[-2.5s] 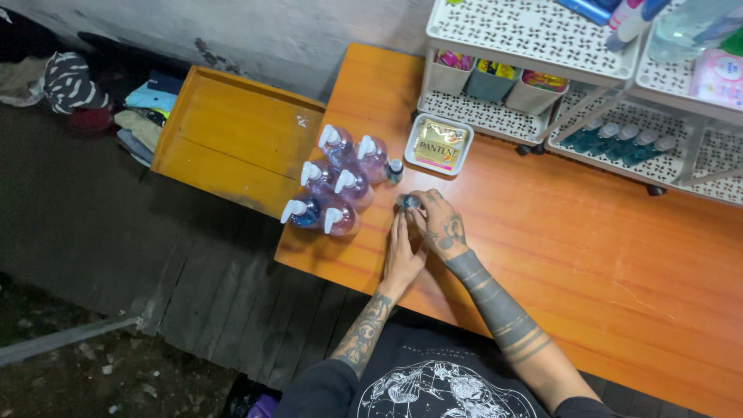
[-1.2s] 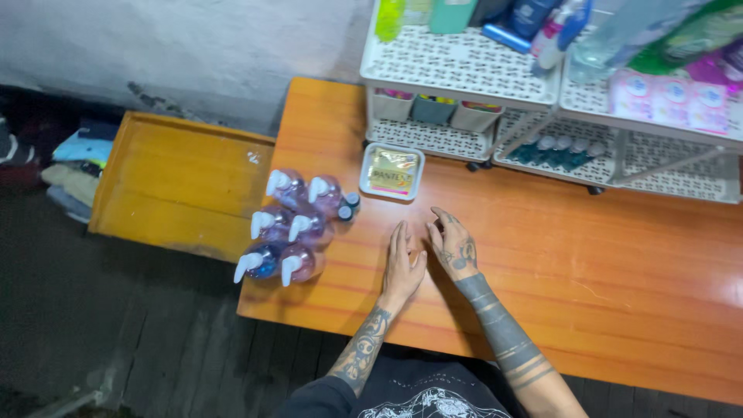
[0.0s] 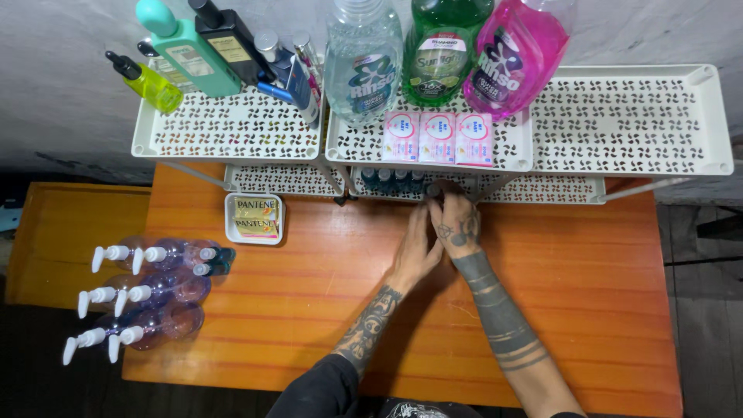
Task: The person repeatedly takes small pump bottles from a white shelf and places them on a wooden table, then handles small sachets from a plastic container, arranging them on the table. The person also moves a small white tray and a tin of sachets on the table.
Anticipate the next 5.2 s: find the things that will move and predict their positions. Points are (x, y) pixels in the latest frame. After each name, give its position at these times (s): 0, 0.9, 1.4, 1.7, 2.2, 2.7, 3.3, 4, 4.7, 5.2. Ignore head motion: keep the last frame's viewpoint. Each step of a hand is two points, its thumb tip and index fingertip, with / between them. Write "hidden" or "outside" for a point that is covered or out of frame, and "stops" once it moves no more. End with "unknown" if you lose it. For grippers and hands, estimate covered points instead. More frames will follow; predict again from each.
small teal bottle: (434, 190) (203, 303) (198, 294) (195, 290) (207, 284) stops
small teal bottle: (417, 180) (417, 180) (417, 180) (417, 180) (417, 180) (417, 180) (421, 183) (390, 219) (214, 316) (197, 306)
left hand: (444, 237)/(425, 201) (251, 322)/(219, 301) (239, 317)/(206, 297) (239, 315)/(208, 295) (238, 313)/(207, 293) (331, 297)/(315, 271) (421, 228)/(406, 198) (393, 257)/(375, 226) (240, 337)/(216, 319) (233, 323)/(212, 307)
right hand: (430, 199)/(436, 188) (212, 305)/(211, 291) (200, 302)/(200, 288) (196, 300)/(191, 279) (232, 295)/(232, 272) (345, 270)/(350, 249) (416, 187)/(429, 177) (383, 226)/(391, 214) (212, 326)/(208, 311) (190, 316)/(188, 299)

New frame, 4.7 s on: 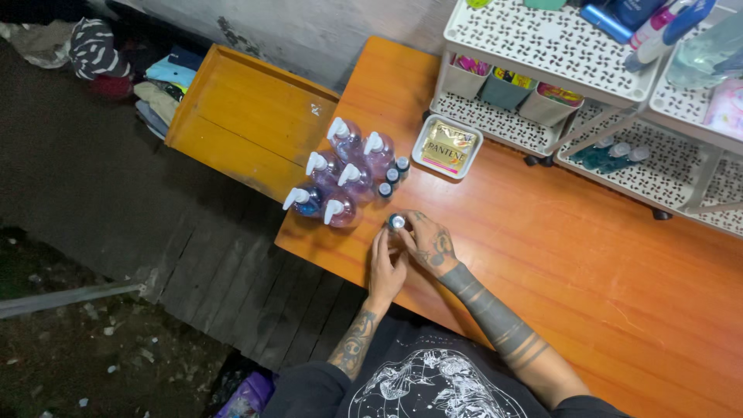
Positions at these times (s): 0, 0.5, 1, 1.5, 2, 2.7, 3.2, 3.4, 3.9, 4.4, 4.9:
small teal bottle: (396, 222) (377, 207) (381, 198) (387, 205) stops
left hand: (405, 251)/(388, 225) (392, 236)/(374, 214) (399, 232)/(379, 209) (399, 234)/(378, 208) (397, 237)/(377, 210) (396, 237)/(376, 208) (402, 245)/(383, 220) (410, 244)/(398, 222) (424, 225)/(406, 197) (426, 221)/(403, 193) (425, 233)/(409, 204)
right hand: (401, 230)/(400, 215) (375, 214)/(376, 198) (380, 208)/(385, 189) (403, 207)/(417, 182) (403, 188)/(416, 158) (408, 175)/(412, 160) (415, 176)/(420, 153) (411, 186)/(401, 167) (403, 184)/(392, 172) (407, 181)/(399, 174) (429, 165)/(427, 149)

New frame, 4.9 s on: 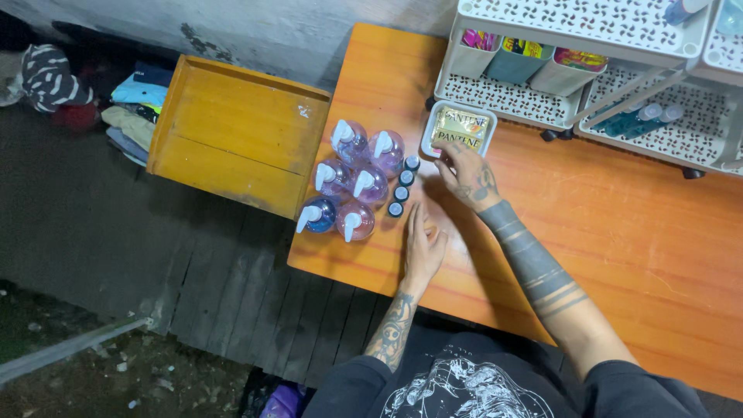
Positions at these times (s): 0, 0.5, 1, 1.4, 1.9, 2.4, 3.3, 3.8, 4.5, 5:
small teal bottle: (654, 122) (654, 122) (654, 122) (661, 133) (575, 201) (402, 236) (392, 226) stops
left hand: (442, 233)/(420, 204) (524, 229)/(511, 195) (652, 208)/(642, 172) (653, 205)/(641, 170) (551, 238)/(537, 208) (410, 261)/(383, 240) (410, 245)/(385, 226) (433, 260)/(403, 235) (605, 223)/(595, 190) (643, 202)/(628, 167)
right hand: (439, 162)/(435, 145) (573, 201)/(576, 187) (698, 136)/(716, 113) (674, 131)/(690, 119) (586, 209)/(595, 194) (410, 248)/(408, 230) (406, 242)/(407, 220) (444, 242)/(449, 222) (652, 182)/(666, 163) (652, 125)/(669, 109)

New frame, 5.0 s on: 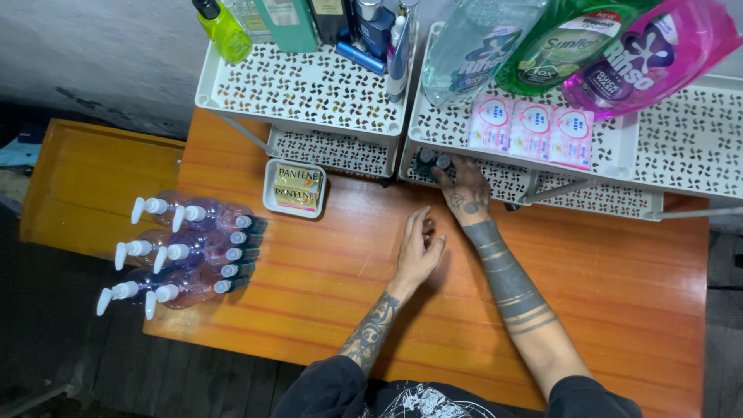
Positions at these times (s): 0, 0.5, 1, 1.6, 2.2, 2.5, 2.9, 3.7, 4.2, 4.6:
small teal bottle: (443, 165) (386, 238) (244, 313) (227, 303) (237, 293) stops
small teal bottle: (425, 161) (425, 161) (425, 161) (425, 161) (425, 161) (425, 161) (425, 161) (419, 196) (300, 297) (235, 315)
left hand: (442, 238)/(427, 207) (376, 281)/(362, 248) (255, 319)/(244, 298) (232, 308)/(220, 298) (260, 319)/(247, 316) (332, 298)/(326, 282) (417, 222)/(415, 197) (414, 219)/(401, 189) (304, 306)/(292, 287) (240, 319)/(225, 311)
right hand: (435, 169)/(448, 154) (377, 248)/(386, 236) (238, 326)/(239, 308) (234, 331)/(238, 306) (266, 315)/(271, 291) (330, 277)/(339, 256) (428, 200)/(442, 181) (416, 202)/(426, 192) (297, 310)/(296, 284) (268, 322)/(266, 285)

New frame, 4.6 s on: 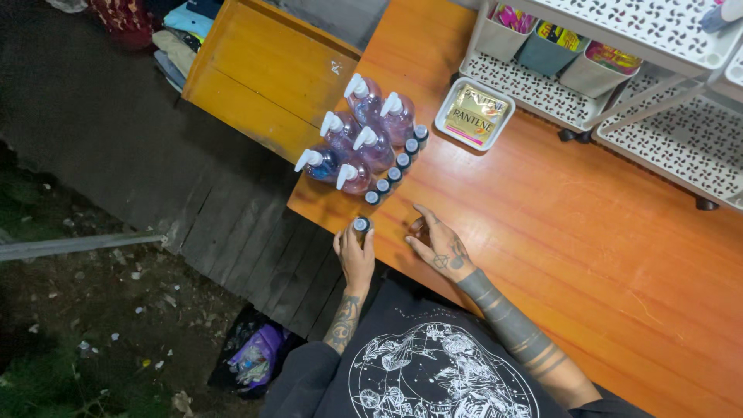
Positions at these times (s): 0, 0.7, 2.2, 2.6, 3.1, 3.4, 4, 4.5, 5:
small teal bottle: (361, 226) (370, 210) stops
small white plastic tray: (474, 114) (474, 114) (504, 130) (601, 224) (627, 279) (619, 284) stops
gold Pantene sachet: hidden hidden (498, 141) (498, 141) (498, 141) (626, 292) (545, 267) (440, 243) (399, 215)
left hand: (372, 231)/(359, 219) (379, 234)/(354, 222) (471, 190)/(462, 167) (566, 228)/(563, 198) (624, 296)/(646, 279) (620, 301)/(634, 298) (537, 277)/(537, 271) (431, 248)/(429, 238) (384, 236)/(364, 219)
right hand: (410, 240)/(416, 205) (436, 242)/(448, 211) (523, 154)/(533, 138) (612, 255)/(629, 239) (643, 309)/(658, 293) (635, 317)/(657, 300) (567, 298)/(581, 264) (459, 240)/(456, 232) (418, 213)/(421, 204)

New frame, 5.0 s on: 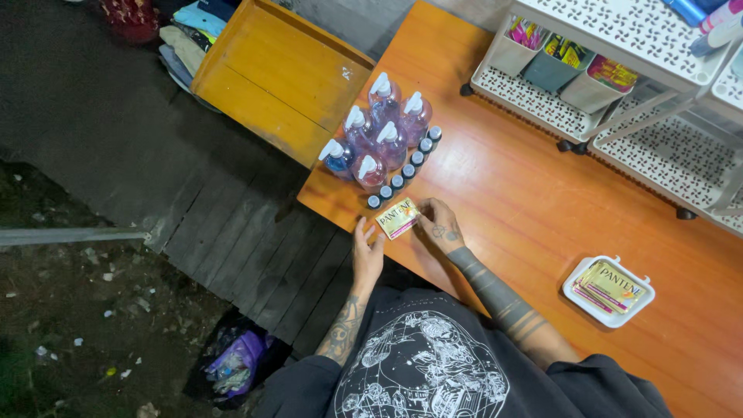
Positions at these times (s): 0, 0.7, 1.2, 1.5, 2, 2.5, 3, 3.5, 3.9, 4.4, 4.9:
gold Pantene sachet: (612, 286) (612, 286) (612, 286) (605, 292) (607, 307) (584, 292) (467, 238) (420, 200) (420, 193) (428, 198) (428, 198)
left hand: (382, 236)/(364, 218) (486, 271)/(481, 247) (601, 331)/(612, 309) (598, 336)/(608, 314) (618, 326)/(627, 297) (579, 293)/(578, 280) (455, 255)/(447, 234) (415, 249)/(401, 217) (418, 249)/(405, 217) (450, 266)/(455, 242) (574, 324)/(593, 308)
right hand: (419, 216)/(423, 207) (537, 304)/(538, 297) (634, 320)/(650, 302) (615, 312)/(639, 289) (618, 327)/(637, 310) (601, 310)/(616, 289) (486, 233)/(481, 230) (429, 190)/(434, 181) (424, 208)/(433, 187) (480, 255)/(485, 238) (638, 319)/(641, 308)

